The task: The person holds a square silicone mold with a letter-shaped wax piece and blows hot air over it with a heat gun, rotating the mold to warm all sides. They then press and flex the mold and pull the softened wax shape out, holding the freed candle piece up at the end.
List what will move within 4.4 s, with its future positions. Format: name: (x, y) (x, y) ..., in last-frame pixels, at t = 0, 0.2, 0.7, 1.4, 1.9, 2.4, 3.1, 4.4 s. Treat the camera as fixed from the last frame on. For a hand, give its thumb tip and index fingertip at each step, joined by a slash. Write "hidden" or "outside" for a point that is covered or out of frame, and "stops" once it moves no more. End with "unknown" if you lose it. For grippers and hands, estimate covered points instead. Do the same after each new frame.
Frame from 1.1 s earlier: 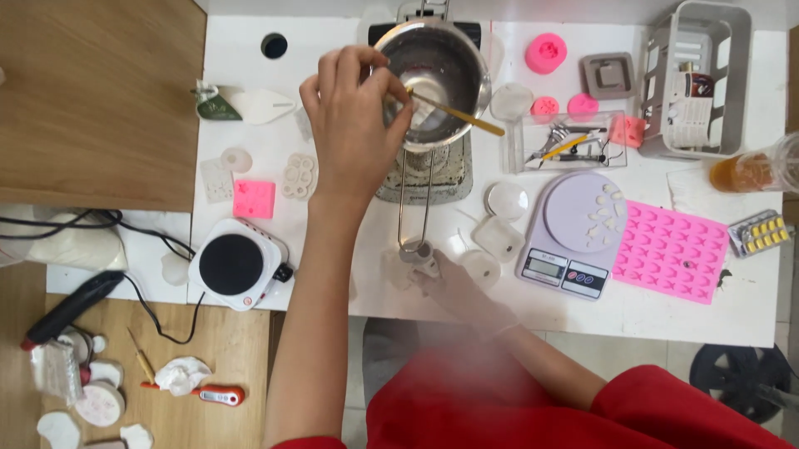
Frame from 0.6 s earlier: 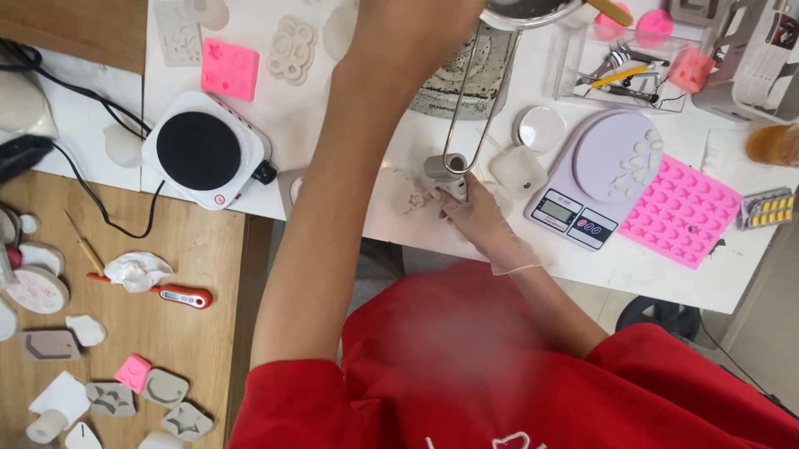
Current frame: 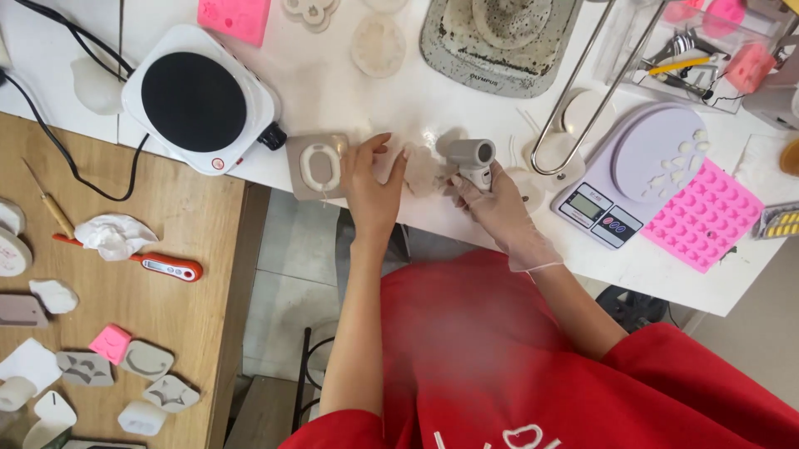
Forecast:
small grey and white heat gun: (471, 158) (465, 162) (455, 159) (463, 166) (463, 179) (467, 166) (452, 171) (366, 153)
translucent white scalloped silicone mold: (423, 171) (423, 171) (423, 171) (423, 171) (423, 171) (423, 171) (422, 168) (351, 278)
left hand: (404, 153)/(389, 135) (419, 154)/(405, 145) (413, 139)/(407, 142) (370, 90)/(369, 95) outside (411, 206)/(406, 196) (413, 187)/(407, 176) (339, 315)/(335, 293)
right hand: (451, 177)/(463, 174) (446, 178)/(458, 174) (436, 177)/(448, 172) (447, 186)/(457, 178) (456, 202)/(457, 181) (457, 190)/(476, 173) (441, 190)/(459, 167) (377, 174)/(363, 145)

